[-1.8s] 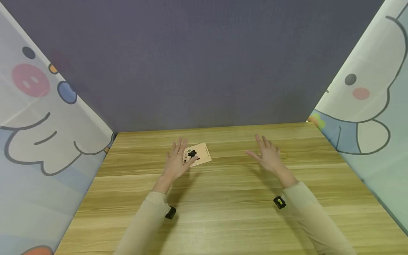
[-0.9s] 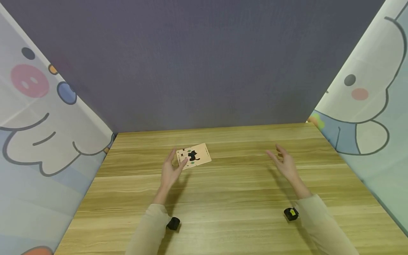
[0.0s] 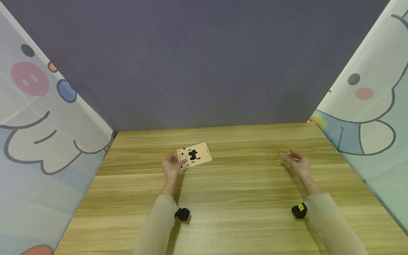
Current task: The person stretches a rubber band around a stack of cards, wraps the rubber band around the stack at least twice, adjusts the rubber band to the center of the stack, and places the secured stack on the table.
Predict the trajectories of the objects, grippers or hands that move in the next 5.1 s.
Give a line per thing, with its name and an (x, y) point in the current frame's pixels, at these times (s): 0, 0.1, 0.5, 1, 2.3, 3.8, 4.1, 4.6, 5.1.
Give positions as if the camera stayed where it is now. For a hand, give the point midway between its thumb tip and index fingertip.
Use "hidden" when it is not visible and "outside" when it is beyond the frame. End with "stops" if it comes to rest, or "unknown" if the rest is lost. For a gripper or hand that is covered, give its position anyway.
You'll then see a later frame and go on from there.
yellow rubber band: (280, 159) (280, 159) (280, 159) (280, 159) (281, 159) (272, 159) (270, 159) (265, 160) (261, 160)
right hand: (291, 154) (292, 154) (293, 153) (292, 155) (292, 158) (278, 153) (275, 156) (271, 157) (265, 154)

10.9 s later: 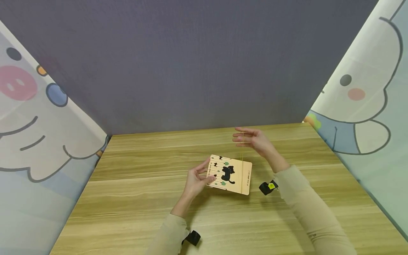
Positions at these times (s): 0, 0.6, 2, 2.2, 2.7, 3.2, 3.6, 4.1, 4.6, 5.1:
stack of cream cards with black cat picture: (229, 174) (231, 177) (228, 176) (226, 175) (223, 172) (221, 169) (220, 167) stops
yellow rubber band: (242, 164) (248, 170) (243, 175) (241, 176) (237, 173) (235, 171) (234, 170) (234, 169) (234, 168) (237, 165)
left hand: (212, 171) (213, 173) (210, 171) (209, 171) (206, 169) (203, 167) (201, 166) stops
right hand: (238, 133) (240, 142) (238, 158) (237, 160) (235, 163) (234, 167) (233, 174) (231, 176) (230, 177) (233, 171)

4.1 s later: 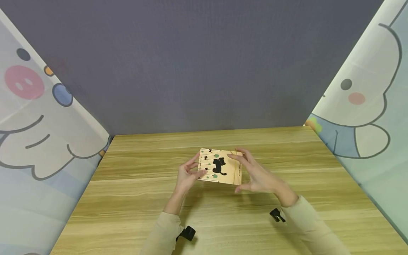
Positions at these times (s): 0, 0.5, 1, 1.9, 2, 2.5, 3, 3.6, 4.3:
yellow rubber band: (235, 169) (235, 169) (237, 166) (230, 161) stops
right hand: (232, 177) (231, 177) (234, 172) (239, 167) (239, 168) (237, 170) (236, 175) stops

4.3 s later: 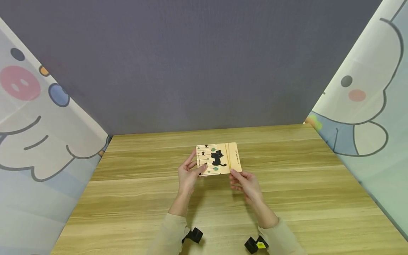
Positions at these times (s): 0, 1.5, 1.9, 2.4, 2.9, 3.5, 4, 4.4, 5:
right hand: (231, 176) (229, 181) (236, 167) (236, 146) (232, 142) (231, 149) (228, 152) stops

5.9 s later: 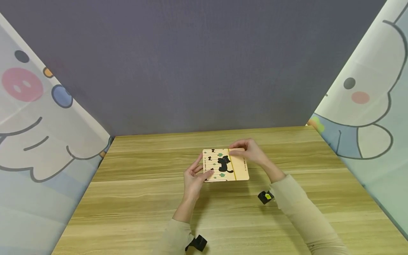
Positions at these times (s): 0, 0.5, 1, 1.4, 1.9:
right hand: (230, 153) (227, 154) (227, 153) (227, 154) (238, 149)

